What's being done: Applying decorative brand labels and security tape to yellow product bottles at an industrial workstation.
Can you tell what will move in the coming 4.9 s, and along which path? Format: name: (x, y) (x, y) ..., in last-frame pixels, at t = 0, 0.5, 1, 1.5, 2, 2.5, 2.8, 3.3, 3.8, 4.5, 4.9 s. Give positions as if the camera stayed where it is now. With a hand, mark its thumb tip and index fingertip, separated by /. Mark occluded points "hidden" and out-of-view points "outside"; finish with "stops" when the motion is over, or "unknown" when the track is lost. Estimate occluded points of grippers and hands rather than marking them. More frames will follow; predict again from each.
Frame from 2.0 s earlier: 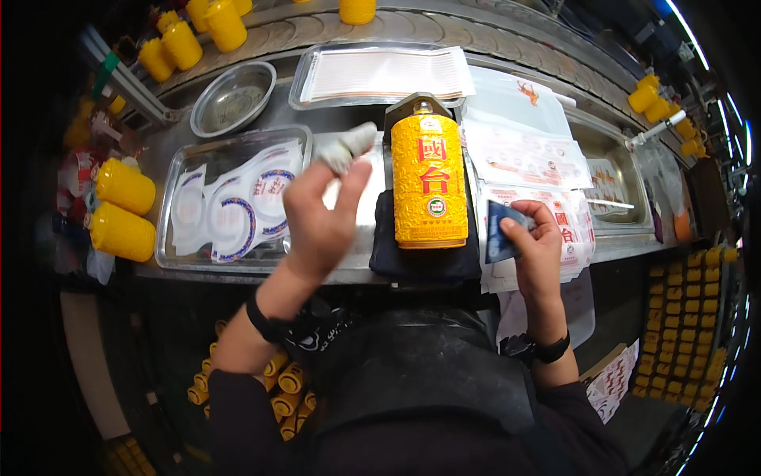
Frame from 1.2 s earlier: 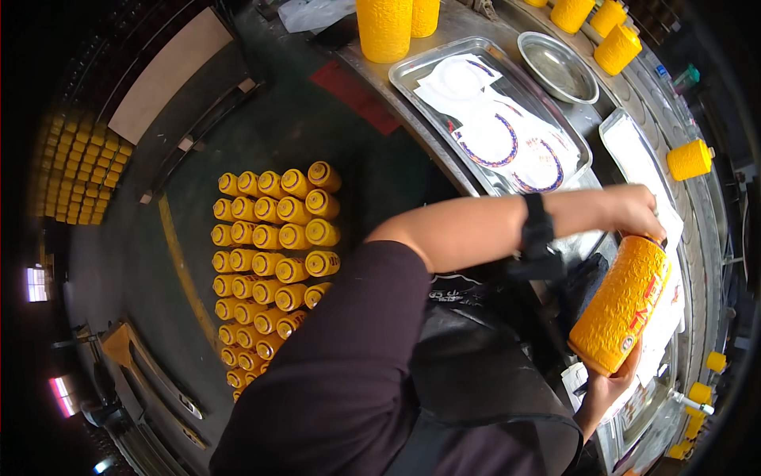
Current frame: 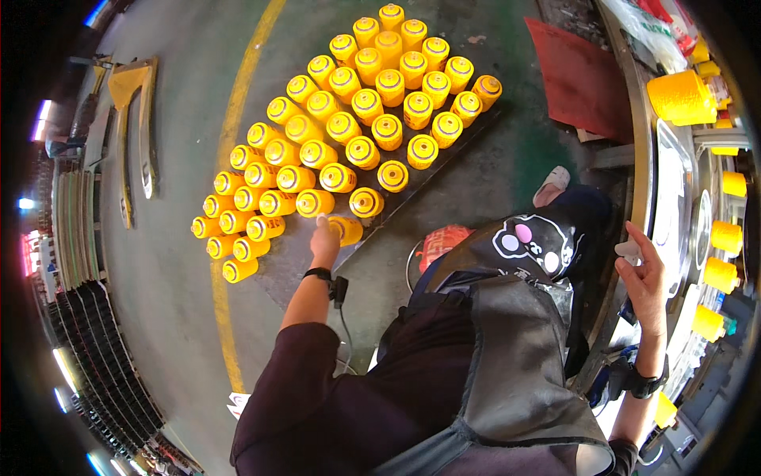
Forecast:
yellow bottle with red characters: (342, 231) (345, 230) (359, 241) (359, 241) hidden hidden hidden hidden hidden hidden hidden
plain yellow bottle: (683, 99) (683, 99) (683, 99) (666, 88) (703, 221) (669, 326) stops
blue squeegee card: hidden hidden hidden (620, 396) (569, 436) outside outside outside (553, 466) (585, 441) (600, 447)
left hand: (334, 226)/(323, 218) (336, 233)/(331, 222) (434, 116)/(428, 106) (679, 99)/(675, 61) (712, 214)/(726, 188) (661, 329)/(687, 318) (671, 341)/(708, 323) (561, 460)/(575, 460) outside (567, 459)/(579, 450) (571, 448)/(582, 439)
right hand: (621, 260)/(632, 221) (623, 303)/(639, 273) (628, 349)/(647, 326) (616, 394)/(629, 388) (593, 429)/(591, 426) outside outside outside (567, 471)/(563, 471) (601, 440)/(604, 442) (615, 447)/(614, 445)

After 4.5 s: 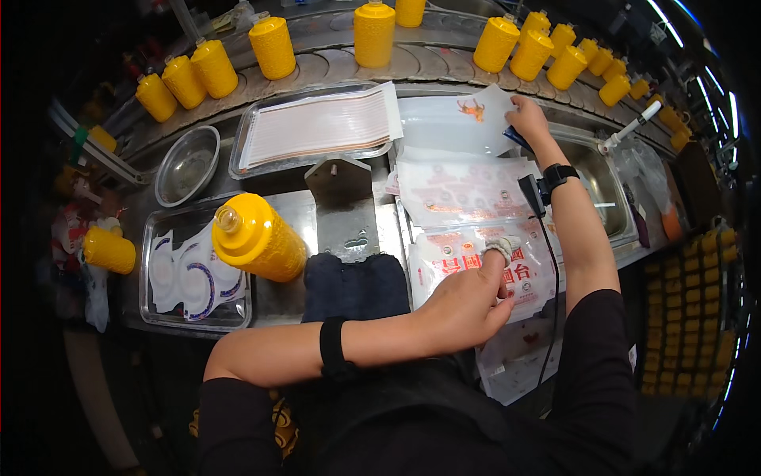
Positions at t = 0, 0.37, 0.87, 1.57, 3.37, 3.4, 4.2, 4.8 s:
blue squeegee card: (517, 139) (521, 113) (582, 143) (581, 176) (580, 149) (584, 150) (564, 164) (603, 219)
decal sheet with one golden animal: (454, 124) (458, 113) (500, 105) (467, 208) stops
left hand: (508, 302)/(495, 277) (487, 302)/(475, 279) (476, 316)/(459, 297) (566, 381)/(590, 324) (588, 232)/(554, 223) (587, 231)/(552, 222) (590, 254)/(562, 251) (527, 202)/(528, 215)
right hand: (511, 113)/(513, 103) (514, 87)/(513, 89) (571, 112)/(571, 120) (580, 140)/(586, 141) (593, 137)/(590, 135) (595, 138)/(591, 136) (578, 133)/(584, 129) (590, 209)/(600, 211)

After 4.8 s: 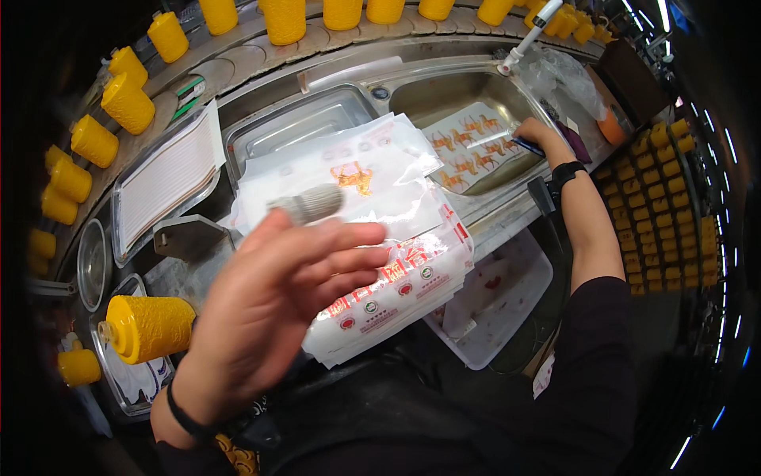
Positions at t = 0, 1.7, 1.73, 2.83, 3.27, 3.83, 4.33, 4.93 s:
blue squeegee card: (528, 145) (530, 158) (530, 158) (514, 157) (504, 153) (533, 142) (578, 82) (524, 30)
decal sheet with rows of golden animals: (470, 148) (468, 149) (467, 149) (467, 151) (465, 149) (479, 134) (522, 84) (394, 27)
left hand: (314, 219)/(334, 229) (122, 271)/(150, 257) (122, 272)/(149, 259) (116, 314)/(133, 296) (123, 326)/(139, 306) (134, 333)/(156, 317) (141, 349)/(158, 337) (150, 368)/(161, 345)
right hand: (508, 139)/(521, 137) (515, 164)/(528, 163) (516, 165)/(528, 164) (505, 156)/(510, 163) (497, 146)/(494, 151) (539, 126)/(535, 123) (581, 77)/(578, 78) (505, 18)/(506, 20)

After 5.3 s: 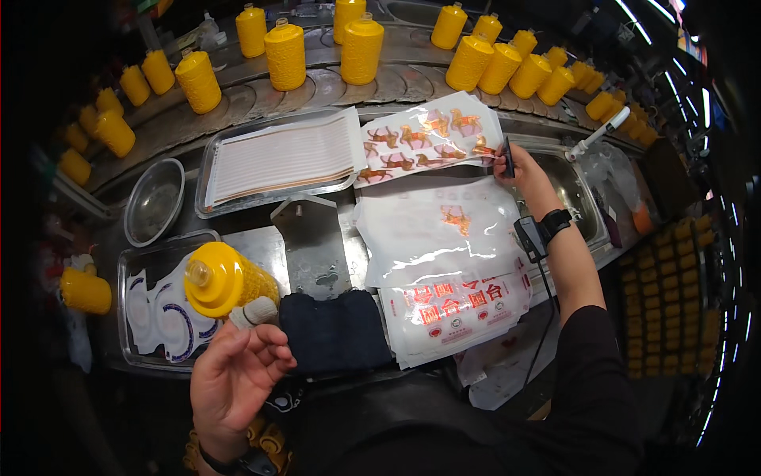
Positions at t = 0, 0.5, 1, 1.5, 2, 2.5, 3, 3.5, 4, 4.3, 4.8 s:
plain yellow bottle: (230, 281) (230, 281) (230, 281) (230, 281) (230, 281) (230, 281) (230, 281) (230, 281) (251, 278) (259, 279) (259, 279)
blue squeegee card: (508, 158) (503, 165) (440, 135) (382, 180) (401, 165) (383, 177) (389, 174) (352, 267) (365, 285) (372, 296) (385, 314)
decal sheet with rows of golden animals: (428, 140) (423, 153) (442, 148) stops
left hand: (237, 332)/(258, 315) (247, 331)/(270, 311) (460, 317)/(416, 272) (426, 286)/(390, 266) (420, 301)/(385, 283) (410, 315)/(376, 296) (416, 313)/(385, 296) (227, 342)/(190, 313) (255, 322)/(215, 242) (212, 328)/(180, 272) (196, 325)/(180, 301)
right hand: (498, 146)/(502, 150) (494, 140)/(496, 147) (442, 110)/(436, 114) (398, 135)/(401, 128) (415, 142)/(410, 144) (399, 144)/(395, 145) (394, 139)/(390, 140) (309, 213)/(303, 208) (295, 290)/(291, 268) (340, 261)/(334, 244) (345, 267)/(338, 252)

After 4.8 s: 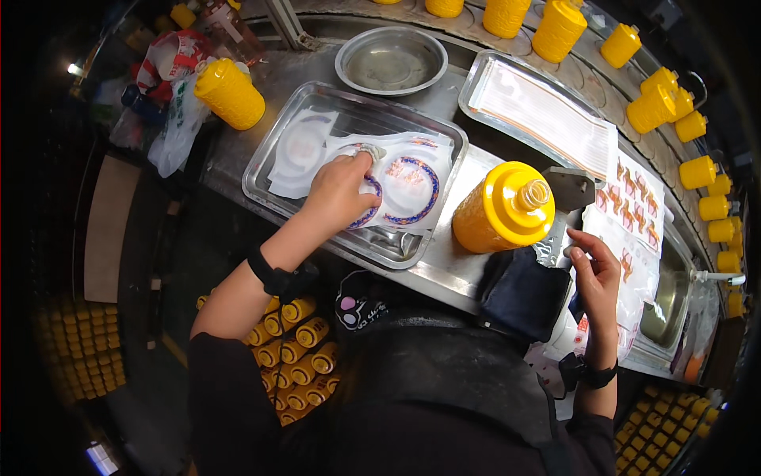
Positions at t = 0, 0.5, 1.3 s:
left hand: (371, 201)/(367, 167) (386, 185)/(389, 153) (428, 176)/(425, 155)

